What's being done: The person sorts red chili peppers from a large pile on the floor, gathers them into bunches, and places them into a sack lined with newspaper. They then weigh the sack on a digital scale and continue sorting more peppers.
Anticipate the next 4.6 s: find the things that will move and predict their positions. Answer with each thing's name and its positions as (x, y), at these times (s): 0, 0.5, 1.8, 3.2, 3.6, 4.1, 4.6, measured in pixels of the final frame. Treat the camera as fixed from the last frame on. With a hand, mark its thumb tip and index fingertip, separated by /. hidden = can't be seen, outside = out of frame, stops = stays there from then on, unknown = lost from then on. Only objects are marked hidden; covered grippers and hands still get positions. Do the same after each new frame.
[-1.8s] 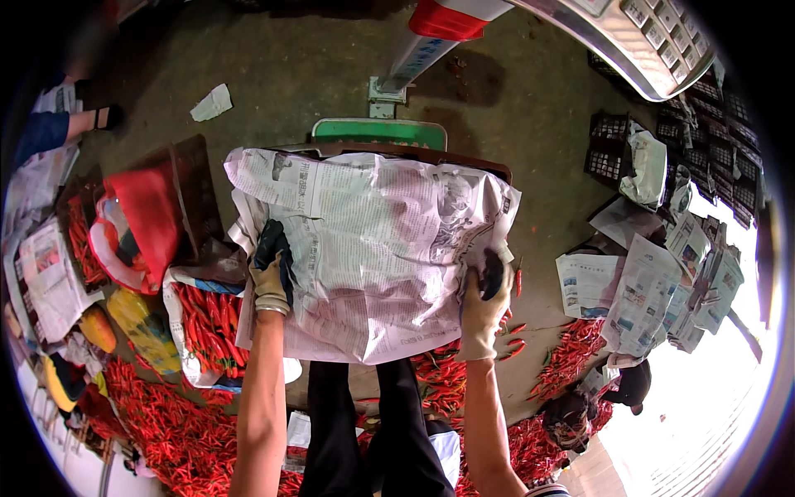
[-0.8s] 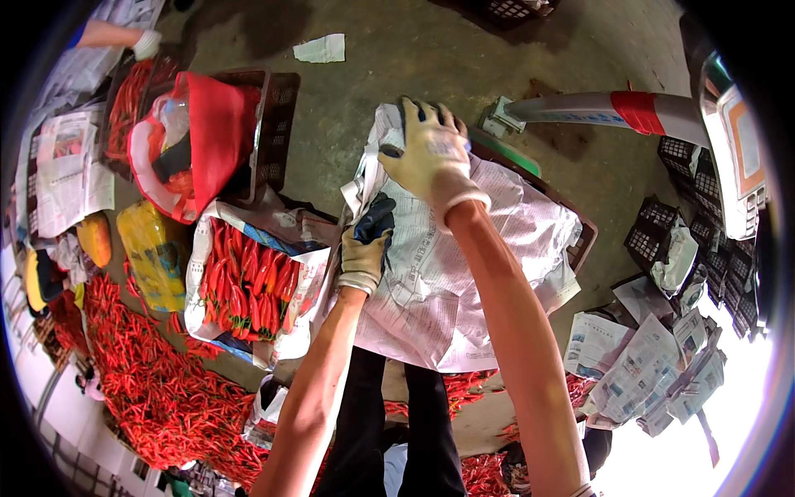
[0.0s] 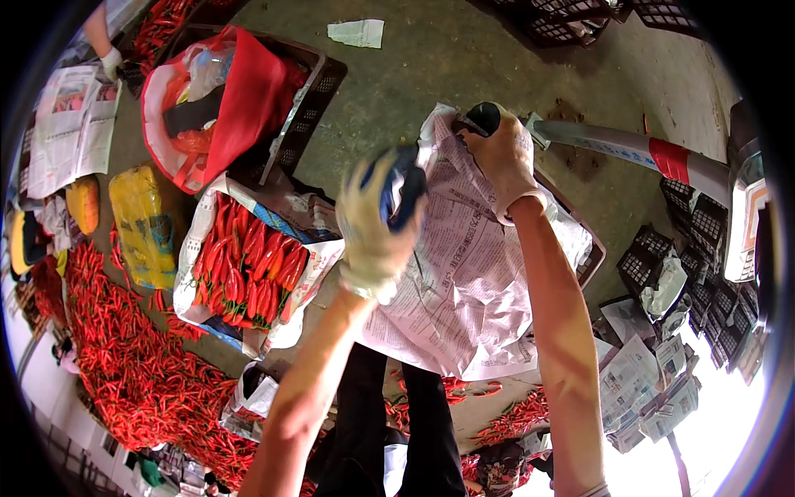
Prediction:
crumpled newspaper cover sheet: (466, 255) (456, 253) (467, 257) (456, 258) (460, 252) (446, 249) (448, 249)
left hand: (419, 192)/(391, 152) (421, 114)/(430, 118) (426, 242)/(419, 197) (338, 292)/(307, 267) (398, 275)/(376, 251) (368, 247)/(362, 221) (343, 242)/(333, 218)
right hand: (467, 129)/(482, 122) (466, 123)/(467, 116) (502, 301)/(522, 270) (508, 339)/(517, 315) (496, 328)/(515, 312) (501, 307)/(518, 304) (533, 320)/(558, 310)

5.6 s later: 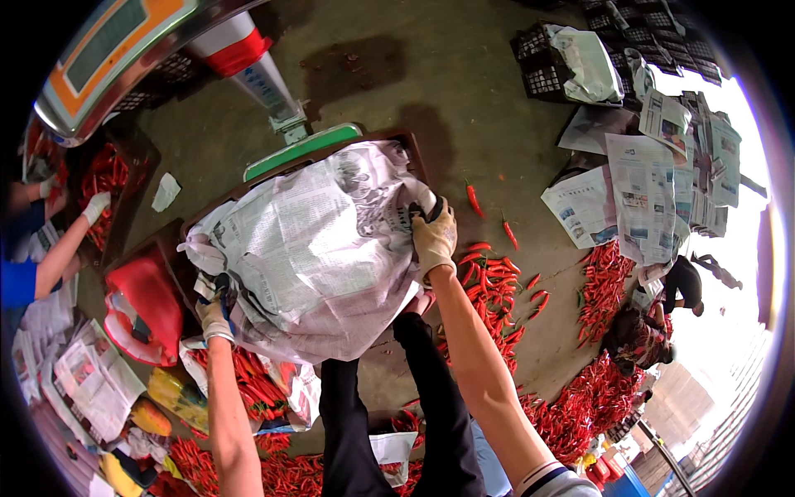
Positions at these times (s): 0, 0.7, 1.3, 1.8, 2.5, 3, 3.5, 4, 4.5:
brown plastic crate covered with newspaper: (317, 242) (557, 425) (673, 300) (645, 38) (612, 67) (619, 71) (595, 59) (656, 72) (656, 72)
crumpled newspaper cover sheet: (317, 248) (536, 429) (653, 313) (642, 49) (609, 68) (616, 67) (595, 57) (660, 74) (660, 74)
left hand: (215, 284)/(214, 279) (393, 488)/(374, 469) (597, 314)/(575, 269) unknown
right hand: (416, 215)/(433, 202) (614, 412)/(617, 398) (672, 333)/(671, 317) (680, 142)/(670, 140) (627, 149)/(622, 155) (634, 155)/(630, 155) (617, 130)/(607, 141) (667, 172)/(667, 178) (663, 242)/(664, 260)

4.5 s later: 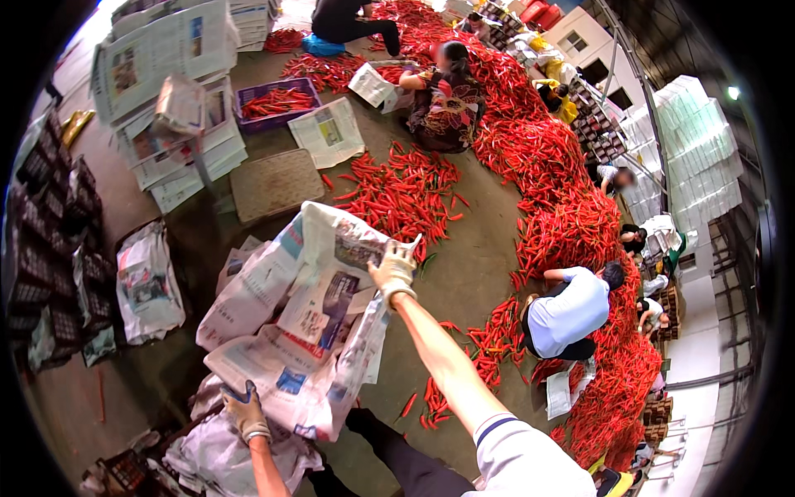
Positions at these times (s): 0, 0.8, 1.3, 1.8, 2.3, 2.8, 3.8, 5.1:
empty newspaper-lined crate: (311, 323) (308, 318) (324, 332) (376, 356) (386, 389) (410, 384) (446, 388) (524, 280)
white and purple booklet: (320, 308) (320, 308) (330, 322) (391, 356) (402, 389) (354, 351) (181, 338) hidden
left hand: (249, 387)/(225, 387) (258, 374)/(235, 374) (238, 367)/(219, 362) (373, 401)/(386, 367) (380, 419)/(404, 395) (306, 385)/(303, 375) (313, 391)/(315, 385) (507, 290)/(492, 288)
right hand: (370, 262)/(391, 243) (384, 266)/(394, 252) (416, 311)/(425, 304) (507, 389)/(513, 384) (506, 431)/(508, 427) (513, 437)/(512, 435) (514, 455)/(516, 454) (572, 336)/(596, 334)

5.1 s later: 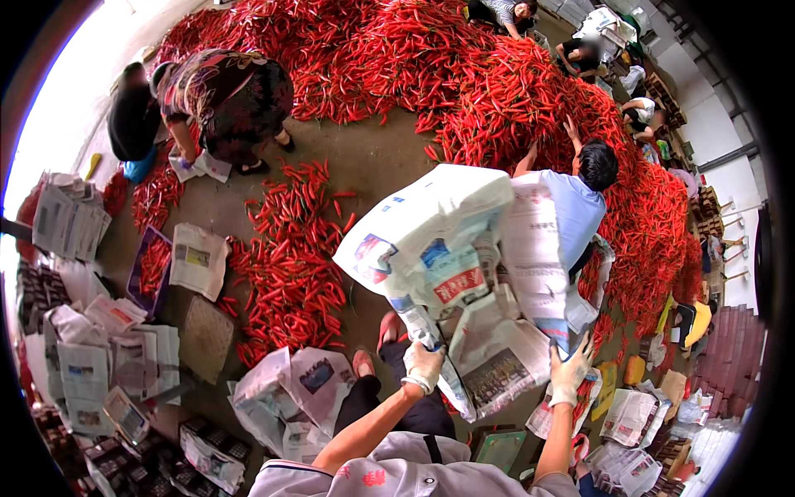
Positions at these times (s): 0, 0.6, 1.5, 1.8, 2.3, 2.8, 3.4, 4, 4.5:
empty newspaper-lined crate: (472, 292) (524, 227) (514, 171) (507, 191) (469, 230) (433, 256) (422, 268) (434, 265) (431, 265)
left hand: (445, 346)/(430, 346) (495, 253)/(478, 256) (486, 178)/(474, 175) (456, 189)/(446, 185) (415, 222)/(418, 228) (389, 247)/(383, 252) (388, 257)/(386, 267) (409, 200)/(406, 208) (423, 251)/(430, 259)
right hand: (556, 347)/(589, 329) (590, 267)/(589, 266) (559, 237)/(565, 235) (534, 259)/(543, 264) (488, 295)/(500, 312) (447, 310)/(455, 321) (432, 320)/(438, 328) (434, 266)/(448, 276) (425, 269)/(435, 273)

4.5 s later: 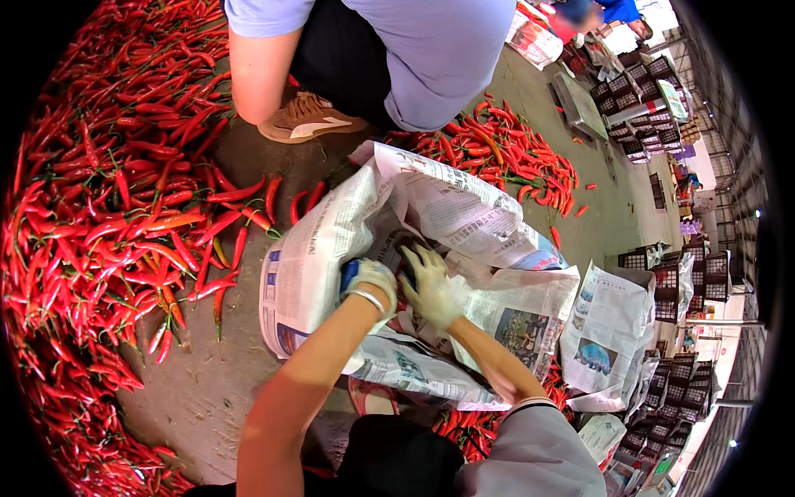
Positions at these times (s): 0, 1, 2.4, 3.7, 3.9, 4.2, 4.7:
empty newspaper-lined crate: (416, 280) (435, 290) (483, 290) (442, 278) stops
small bunch of red chili peppers: hidden hidden hidden (238, 253) (238, 253) (243, 284) (291, 288)
left hand: (391, 307)/(395, 281) (421, 280)/(434, 259) (451, 314)/(418, 262) (242, 323)/(236, 308) (218, 372)/(216, 353) (212, 369)/(200, 354) (207, 283)/(186, 276)
right hand: (415, 283)/(417, 259) (460, 289)/(474, 280) (520, 295)/(531, 267) (255, 341)/(252, 312) (244, 363)/(236, 340) (250, 298)/(236, 273) (273, 294)/(271, 281)

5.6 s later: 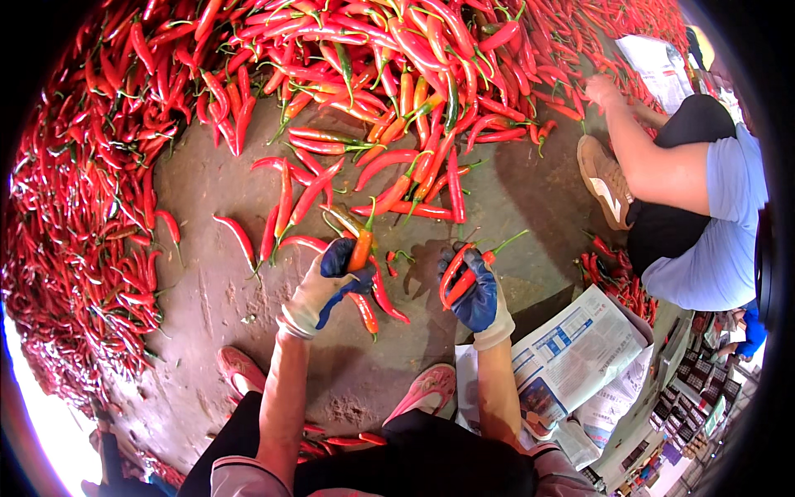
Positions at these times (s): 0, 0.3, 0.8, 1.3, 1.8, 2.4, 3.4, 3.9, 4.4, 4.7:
bunch of orange-red chili peppers: (360, 248) (323, 243) (366, 186) (331, 201) (407, 167) (457, 188) (356, 203) (449, 264) (277, 245) (288, 267)
small bunch of red chili peppers: (462, 276) (458, 286) (476, 247) (435, 267) (460, 301) (480, 311) (496, 231) (546, 267) (409, 256) (444, 243)
straight red chili pepper: (422, 210) (422, 210) (422, 210) (410, 256) (439, 289) (461, 303) (473, 202) (509, 217) stops
slender red chili pepper: hidden hidden hidden hidden hidden hidden hidden (527, 239) (526, 265) (526, 265)
left hand: (365, 271)/(367, 246) (343, 251)/(351, 246) (380, 201)/(367, 184) (349, 217)/(355, 195) (420, 187)/(399, 166) (454, 203)/(446, 175) (358, 211)/(370, 195) (443, 255)/(445, 245) (296, 258)/(299, 229) (310, 276)/(307, 250)
right hand: (473, 255)/(462, 251) (457, 271)/(454, 259) (454, 244)/(466, 225) (432, 276)/(442, 259) (456, 311)/(461, 287) (468, 313)/(464, 305) (488, 235)/(504, 220) (552, 242)/(551, 240) (414, 260)/(403, 228) (436, 257)/(436, 224)

